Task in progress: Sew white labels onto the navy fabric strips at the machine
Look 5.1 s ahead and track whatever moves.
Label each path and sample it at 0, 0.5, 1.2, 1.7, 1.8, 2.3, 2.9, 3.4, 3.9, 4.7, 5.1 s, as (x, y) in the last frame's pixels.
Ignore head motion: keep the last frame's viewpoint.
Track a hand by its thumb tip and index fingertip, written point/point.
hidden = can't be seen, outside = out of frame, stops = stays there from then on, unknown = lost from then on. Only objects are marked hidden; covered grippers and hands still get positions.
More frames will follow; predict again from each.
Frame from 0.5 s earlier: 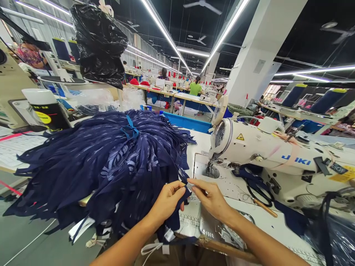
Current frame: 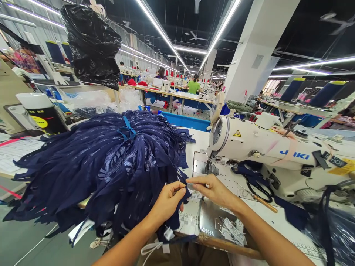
navy fabric strip: (185, 194) (183, 190) (182, 193) (182, 194) (181, 195) (181, 195) (196, 199) (196, 196) (198, 200) (199, 197) (194, 198)
small metal blade: (190, 185) (188, 184) (188, 187) (188, 189) (188, 190) (215, 185) (223, 187) stops
white printed label: hidden hidden hidden hidden hidden (190, 180) (201, 174) (200, 173) (203, 173) (203, 175) (198, 174)
left hand: (189, 188)/(188, 196) (188, 184)/(187, 191) (187, 185)/(186, 194) (186, 185)/(184, 197) (186, 186)/(184, 197) (187, 185)/(187, 194) (202, 188)/(204, 182) (202, 186)/(202, 184) (204, 189)/(205, 183) (205, 191)/(207, 189) (198, 187)/(200, 186)
right hand: (192, 186)/(184, 183) (191, 187)/(185, 178) (191, 189)/(183, 183) (192, 190)/(183, 186) (193, 191)/(183, 188) (217, 186)/(211, 178) (200, 183)/(204, 183) (206, 185)/(205, 184) (204, 185)/(200, 187) (205, 197)/(205, 204) (201, 187)/(195, 186)

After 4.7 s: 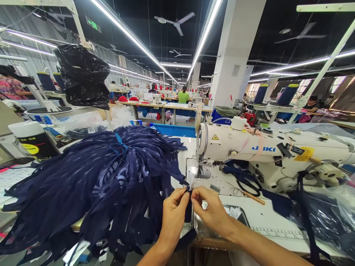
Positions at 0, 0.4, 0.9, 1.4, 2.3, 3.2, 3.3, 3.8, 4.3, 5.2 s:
navy fabric strip: (188, 199) (184, 201) (175, 199) (171, 195) (174, 201) (178, 168) (179, 168) (180, 168) (182, 167) (183, 174)
white printed label: (191, 179) (187, 178) (179, 178) (172, 175) (178, 177) hidden hidden hidden hidden hidden
left hand: (192, 193)/(195, 191) (187, 191)/(189, 190) (179, 190)/(181, 192) (169, 183)/(171, 186) (175, 190)/(179, 186) (174, 174)/(177, 173) (175, 173)/(178, 174) (175, 175)/(179, 177) (176, 176)/(179, 175) (181, 180)/(181, 186)
right hand: (194, 199)/(194, 205) (189, 190)/(185, 190) (178, 189)/(178, 194) (158, 256)/(170, 258) (180, 189)/(181, 191) (180, 167)/(185, 176) (181, 167)/(186, 175) (179, 170)/(183, 177) (181, 169)/(185, 177) (182, 179)/(183, 186)

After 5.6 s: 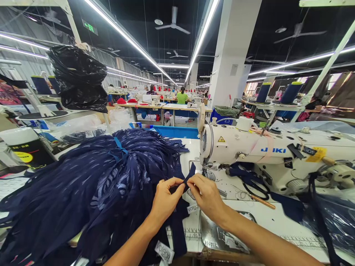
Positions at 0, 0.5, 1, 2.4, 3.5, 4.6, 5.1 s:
navy fabric strip: (189, 177) (186, 180) (188, 184) (184, 186) (171, 183) (171, 184) (186, 203)
small metal blade: (222, 193) (222, 193) (222, 193) (220, 192) (180, 204) (175, 200) (218, 191)
left hand: (184, 184)/(186, 187) (184, 189)/(188, 191) (183, 187)/(185, 192) (178, 190)/(180, 190) (174, 189)/(168, 193) (173, 189)/(168, 194) (177, 200)/(178, 197)
right hand: (190, 183)/(188, 189) (190, 184)/(190, 193) (192, 184)/(191, 190) (223, 189)/(223, 190) (181, 201)/(186, 210) (178, 201)/(182, 205) (218, 194)/(223, 198)

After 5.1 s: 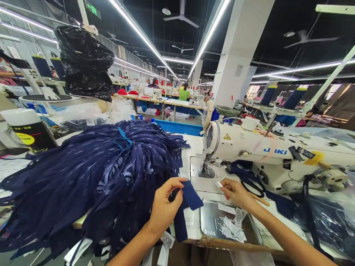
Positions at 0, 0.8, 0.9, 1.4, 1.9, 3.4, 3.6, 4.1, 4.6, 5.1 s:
navy fabric strip: (190, 194) (192, 204) (190, 202) (182, 198) (183, 199) (184, 203) (184, 202) (186, 198) (194, 206) (196, 206)
small metal blade: (220, 185) (194, 192) (192, 191) (186, 190) (187, 189) (188, 195) (192, 186) (206, 187) (224, 188) (224, 188)
left hand: (182, 190)/(182, 188) (187, 189)/(179, 176) (186, 190)/(182, 185) (185, 191)/(185, 195) (184, 192)/(185, 197) (187, 198)/(190, 203) (186, 197)/(188, 200) (188, 192)/(189, 192) (188, 194)/(191, 200) (191, 196)/(193, 199)
right hand: (218, 188)/(222, 192) (194, 193)/(198, 201) (192, 193)/(195, 201) (190, 192)/(184, 192) (189, 191)/(181, 185) (189, 196)/(180, 197) (195, 187)/(188, 184) (207, 193)/(206, 195) (191, 188)/(198, 196) (193, 187)/(199, 196)

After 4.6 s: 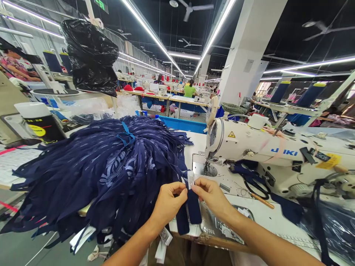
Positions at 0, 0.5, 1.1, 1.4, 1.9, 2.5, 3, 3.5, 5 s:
left hand: (188, 191)/(190, 197) (190, 193)/(193, 196) (191, 190)/(191, 197) (185, 190)/(189, 192) (184, 191)/(189, 195) (182, 189)/(186, 195) (167, 180)/(171, 184) (183, 192)/(188, 192) (177, 184)/(182, 182)

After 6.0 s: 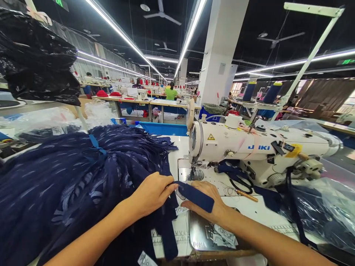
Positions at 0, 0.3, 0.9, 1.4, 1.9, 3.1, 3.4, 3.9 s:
navy fabric strip: (194, 196) (194, 201) (192, 184) (191, 183) (190, 186) (170, 199) (169, 200) (177, 216)
left hand: (176, 183)/(170, 192) (177, 187)/(170, 197) (177, 190)/(177, 194) (179, 190)/(175, 196) (177, 190)/(171, 198) (173, 204)/(173, 203) (173, 205)/(171, 212) (166, 219)/(163, 223)
right hand: (182, 201)/(190, 198) (199, 199)/(195, 190) (194, 183)/(196, 191) (192, 181)/(196, 192) (206, 196)/(203, 197) (183, 196)/(181, 204) (181, 198)/(179, 204) (194, 193)/(191, 203)

